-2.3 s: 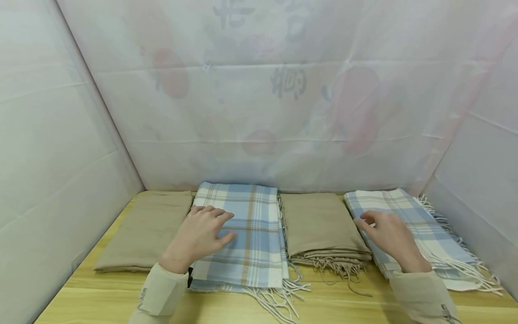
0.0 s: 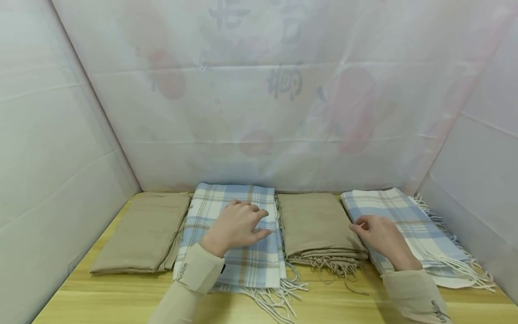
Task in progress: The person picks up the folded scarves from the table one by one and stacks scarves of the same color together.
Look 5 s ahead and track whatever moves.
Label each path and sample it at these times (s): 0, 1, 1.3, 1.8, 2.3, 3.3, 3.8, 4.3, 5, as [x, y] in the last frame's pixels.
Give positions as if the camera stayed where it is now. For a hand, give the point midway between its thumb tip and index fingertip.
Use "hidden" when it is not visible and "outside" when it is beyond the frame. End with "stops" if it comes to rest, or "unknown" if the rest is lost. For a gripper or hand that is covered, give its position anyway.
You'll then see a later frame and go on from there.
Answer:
left hand: [277, 225] [292, 227] [296, 225] [308, 226] [315, 227] [326, 228] [333, 227] [335, 227] [342, 225]
right hand: [361, 228] [360, 233] [359, 230] [364, 231] [364, 233] [362, 241] [359, 241] [360, 245] [357, 246]

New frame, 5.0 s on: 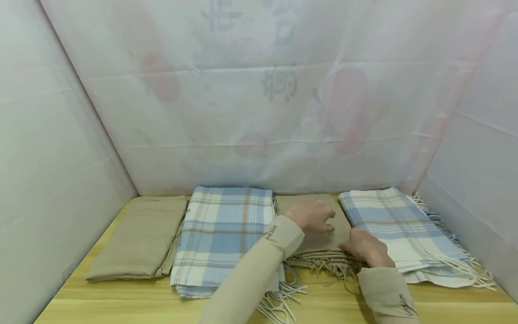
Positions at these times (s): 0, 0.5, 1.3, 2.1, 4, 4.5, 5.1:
left hand: [340, 226] [335, 226] [342, 223] [339, 213] [322, 206] [319, 200] [316, 188]

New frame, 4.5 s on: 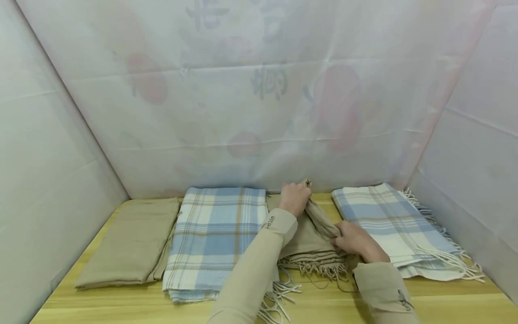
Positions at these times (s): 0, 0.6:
left hand: [313, 198] [309, 186]

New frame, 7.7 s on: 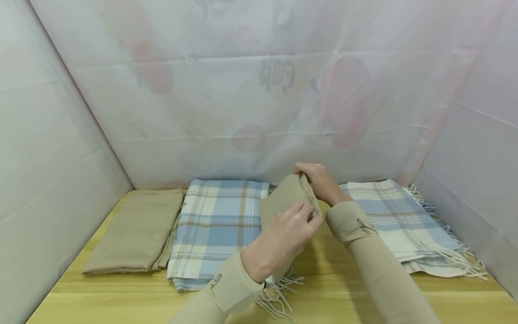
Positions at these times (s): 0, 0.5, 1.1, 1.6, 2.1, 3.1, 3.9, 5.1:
folded tan scarf: hidden [300, 226] [313, 241] [319, 245] [321, 248] stops

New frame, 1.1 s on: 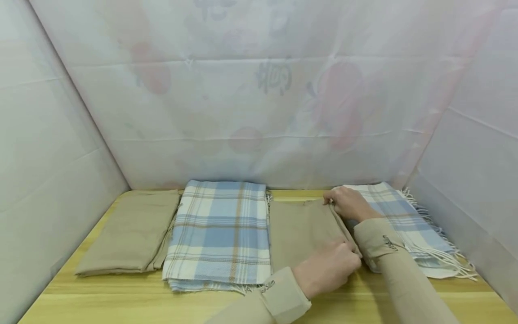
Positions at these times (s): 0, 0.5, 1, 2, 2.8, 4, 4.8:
folded tan scarf: [309, 241] [315, 245] [317, 249] stops
left hand: [359, 270] [368, 288] unknown
right hand: [338, 204] [346, 217] unknown

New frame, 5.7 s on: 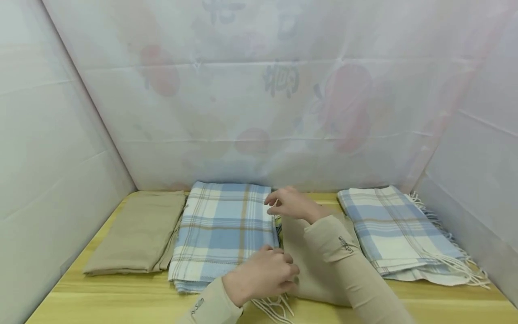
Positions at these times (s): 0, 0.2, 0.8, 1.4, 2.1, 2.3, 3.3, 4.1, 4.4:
left hand: [304, 286] [294, 281] [269, 272] [254, 268] [240, 261] [233, 259] [215, 256] [198, 258] [192, 257]
right hand: [272, 209] [264, 211] [260, 211] [253, 212] [243, 214] [240, 215] [229, 217] [221, 217] [218, 218]

